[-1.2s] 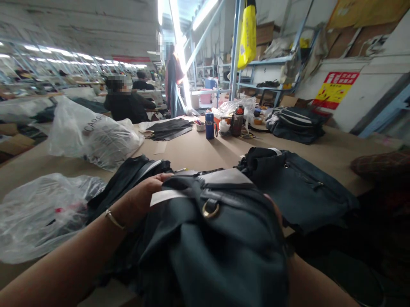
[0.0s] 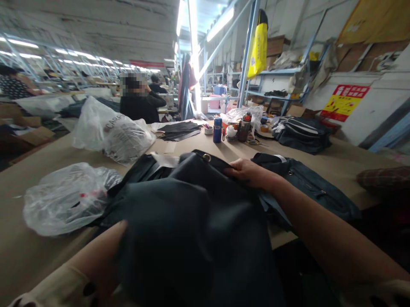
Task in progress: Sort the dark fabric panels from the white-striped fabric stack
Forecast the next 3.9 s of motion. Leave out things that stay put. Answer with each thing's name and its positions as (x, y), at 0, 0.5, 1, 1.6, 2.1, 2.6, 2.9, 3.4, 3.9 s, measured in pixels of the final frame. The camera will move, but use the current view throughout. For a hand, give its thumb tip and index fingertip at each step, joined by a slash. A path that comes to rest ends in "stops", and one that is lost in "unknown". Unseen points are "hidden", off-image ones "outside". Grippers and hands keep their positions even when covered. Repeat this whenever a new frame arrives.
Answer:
dark zippered fabric panel: (199, 230) (211, 212) (244, 187) (272, 193) (264, 196) (282, 189) stops
dark zippered fabric panel: hidden hidden (218, 224) (218, 224) (218, 224) (218, 224) (218, 224) (218, 203) (224, 207)
right hand: (220, 173)/(222, 182) (231, 174)/(227, 185) (271, 158)/(265, 167) (282, 168)/(277, 172) (296, 162)/(288, 165) unknown

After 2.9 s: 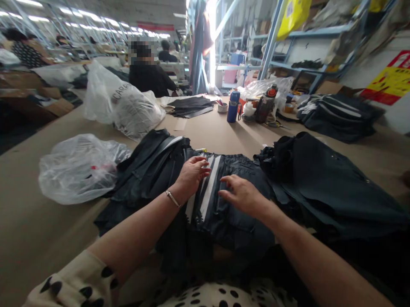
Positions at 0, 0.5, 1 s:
dark zippered fabric panel: (237, 205) (238, 191) (245, 198)
left hand: (208, 162)/(205, 159) (206, 169)/(203, 168) (206, 174)/(205, 174)
right hand: (220, 190)/(221, 182) (197, 191)/(206, 189) (218, 187)/(221, 194)

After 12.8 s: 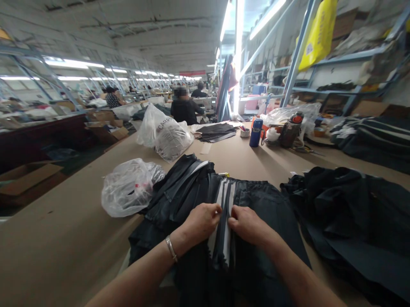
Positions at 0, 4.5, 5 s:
dark zippered fabric panel: (352, 222) (398, 239) (394, 243)
dark zippered fabric panel: (266, 226) hidden (367, 254)
left hand: (220, 213)/(223, 216) (363, 197)/(361, 197) (325, 169)/(318, 163)

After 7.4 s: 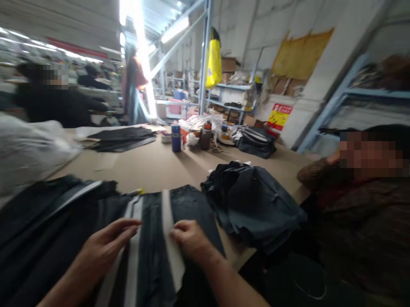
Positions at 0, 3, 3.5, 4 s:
dark zippered fabric panel: (192, 235) (139, 301) (221, 222) (247, 197)
right hand: (170, 233)/(171, 241) (167, 215)/(172, 228) unknown

